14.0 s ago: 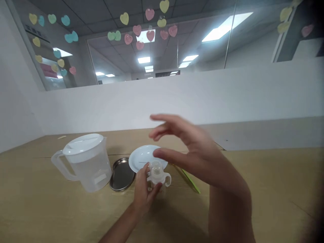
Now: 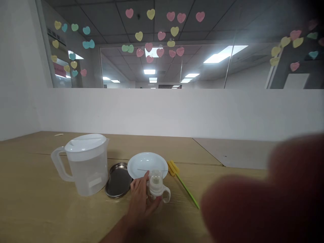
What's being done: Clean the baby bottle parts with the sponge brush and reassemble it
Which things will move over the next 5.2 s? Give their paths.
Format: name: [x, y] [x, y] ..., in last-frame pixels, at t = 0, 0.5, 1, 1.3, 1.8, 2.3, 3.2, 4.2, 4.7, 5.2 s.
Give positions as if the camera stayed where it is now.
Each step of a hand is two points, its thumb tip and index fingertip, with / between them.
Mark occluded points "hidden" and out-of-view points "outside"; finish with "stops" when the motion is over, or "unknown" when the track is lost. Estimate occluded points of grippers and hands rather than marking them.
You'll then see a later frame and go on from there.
clear dome bottle cap: [156, 177] [156, 177] [156, 177] [155, 175] [154, 170] [150, 173] hidden hidden hidden [147, 174]
white screw collar ring: [156, 187] [156, 187] [156, 187] [156, 187] [156, 187] [156, 187] [148, 188] [150, 159] [149, 156] [164, 145]
silicone nipple with straw: [156, 180] [156, 180] [156, 180] [156, 180] [156, 180] [156, 180] hidden [153, 155] [153, 153] [168, 143]

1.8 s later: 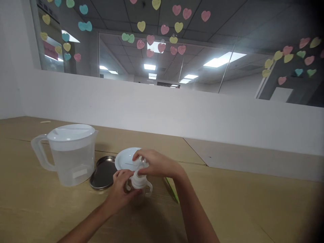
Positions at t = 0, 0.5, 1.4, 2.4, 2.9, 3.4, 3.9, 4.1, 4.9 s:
clear dome bottle cap: [141, 164] [138, 166] hidden hidden hidden [135, 167] stops
white screw collar ring: [139, 180] [139, 180] [131, 180] [135, 152] [135, 150] [153, 141] [146, 144] [143, 148] [121, 167]
silicone nipple with straw: [140, 173] [140, 173] hidden [138, 148] [139, 147] [156, 139] [150, 143] [146, 146] [124, 164]
left hand: [139, 188]/[137, 174] [136, 189]/[134, 173] [135, 187]/[132, 172] [136, 187]/[132, 166] [127, 177]/[130, 164] [125, 172]/[127, 160] [126, 171]/[132, 166] [125, 171]/[131, 165] [125, 172]/[121, 157]
right hand: [140, 172]/[135, 161] [135, 169]/[138, 167] [137, 184]/[123, 174] [148, 147]/[141, 148] [146, 146]/[141, 146] [161, 139]/[157, 136] [155, 141]/[150, 140] [151, 144]/[147, 143] [126, 164]/[122, 161]

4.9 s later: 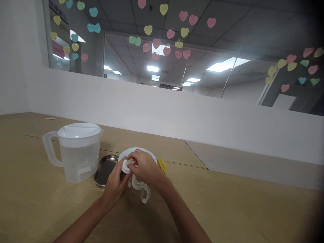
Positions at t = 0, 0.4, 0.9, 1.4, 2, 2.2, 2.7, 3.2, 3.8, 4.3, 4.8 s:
silicone nipple with straw: [131, 163] [130, 165] [143, 151] hidden hidden hidden hidden hidden hidden hidden hidden
yellow sponge brush with green handle: [164, 169] [164, 169] hidden hidden [165, 176] [166, 178] [172, 179] [171, 179] [170, 180] [170, 180] [167, 180]
left hand: [129, 171]/[126, 157] [127, 171]/[126, 159] [126, 168]/[124, 157] [129, 167]/[129, 159] [128, 169]/[131, 168] [128, 169]/[130, 163] [135, 183]/[138, 170] [137, 186]/[138, 175] [134, 183]/[137, 171] [135, 190]/[137, 169] [137, 191]/[139, 173]
right hand: [131, 164]/[128, 160] [130, 166]/[128, 163] [143, 149]/[142, 150] [153, 166]/[151, 167] [166, 185]/[164, 181] [170, 187]/[166, 180] [172, 181]/[174, 176] [171, 181]/[172, 177] [171, 182]/[171, 178] [171, 182]/[171, 177] [169, 183]/[168, 179]

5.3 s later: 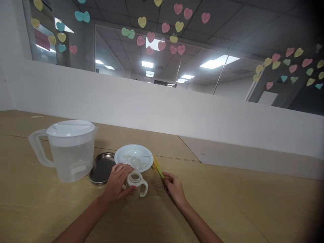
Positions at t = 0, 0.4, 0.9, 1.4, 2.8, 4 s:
left hand: [135, 186]/[135, 171] [135, 185]/[134, 171] [135, 184]/[135, 171] [162, 240]/[167, 209] [178, 219]/[174, 187] [179, 216]/[178, 194]
right hand: [163, 177]/[161, 174] [165, 179]/[162, 175] [166, 174]/[163, 173] [183, 167]/[171, 160] [181, 166]/[172, 161] [176, 167]/[169, 164]

